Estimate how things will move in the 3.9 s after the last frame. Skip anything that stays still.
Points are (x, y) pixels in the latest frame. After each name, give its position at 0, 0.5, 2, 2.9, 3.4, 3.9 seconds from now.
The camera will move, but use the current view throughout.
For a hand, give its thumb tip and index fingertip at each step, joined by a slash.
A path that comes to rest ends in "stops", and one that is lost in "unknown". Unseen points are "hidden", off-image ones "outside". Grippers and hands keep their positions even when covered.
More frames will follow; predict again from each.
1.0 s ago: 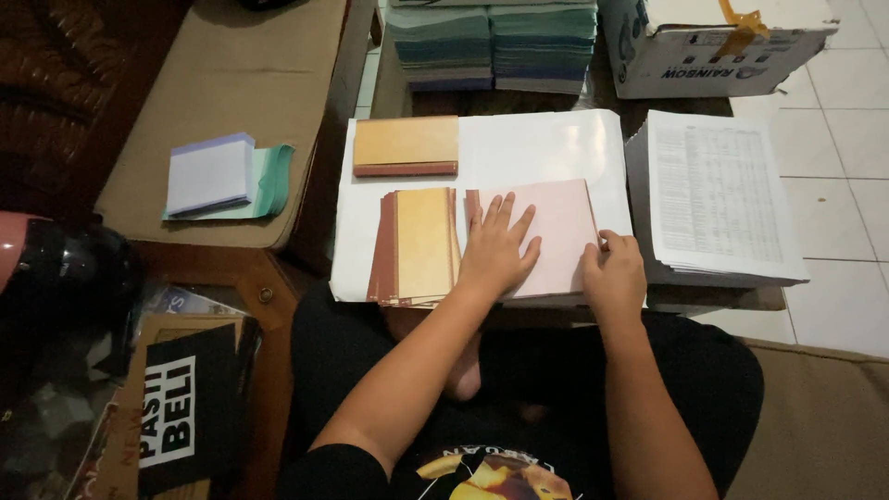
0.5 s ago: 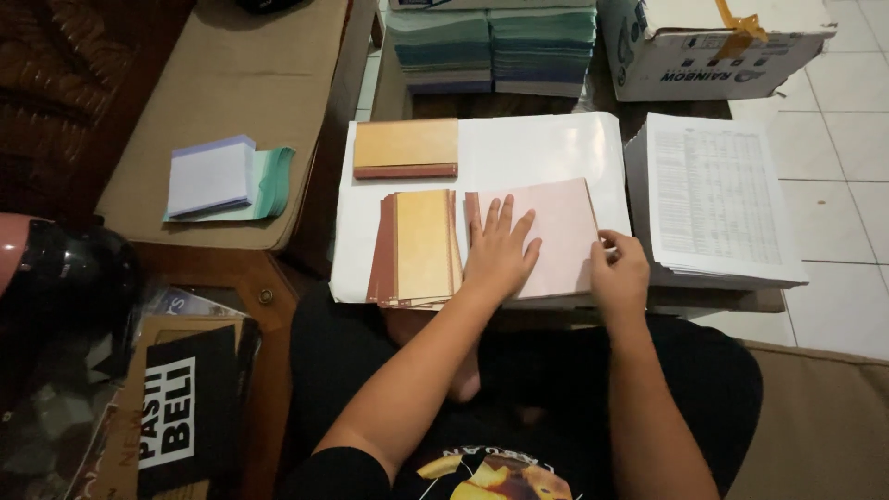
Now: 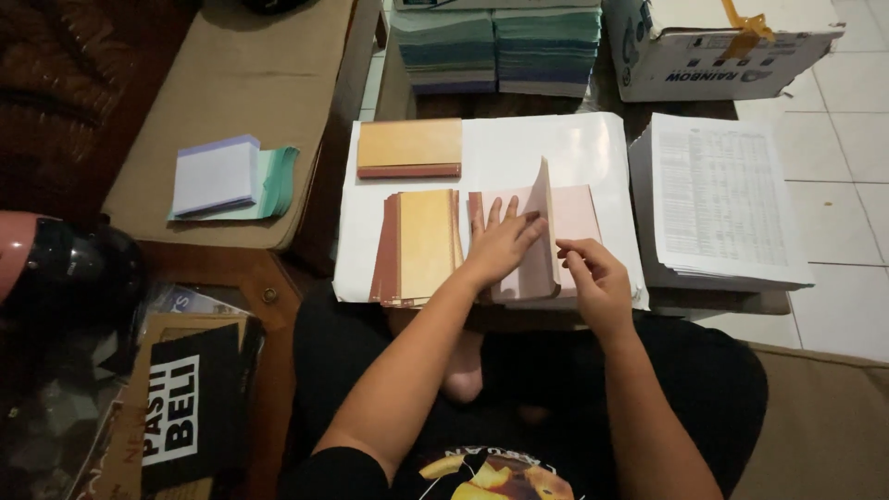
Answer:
pink and yellow paper sheet: (535, 239) (534, 240) (515, 245) stops
left hand: (545, 223)/(538, 215) (548, 223)/(537, 216) (529, 242)/(525, 208) (529, 216)/(534, 190) (524, 214)/(522, 188) (530, 211)/(536, 192)
right hand: (570, 252)/(556, 243) (572, 251)/(558, 242) (540, 220)/(531, 188) (543, 236)/(534, 198) (557, 288)/(539, 249) (548, 259)/(543, 222)

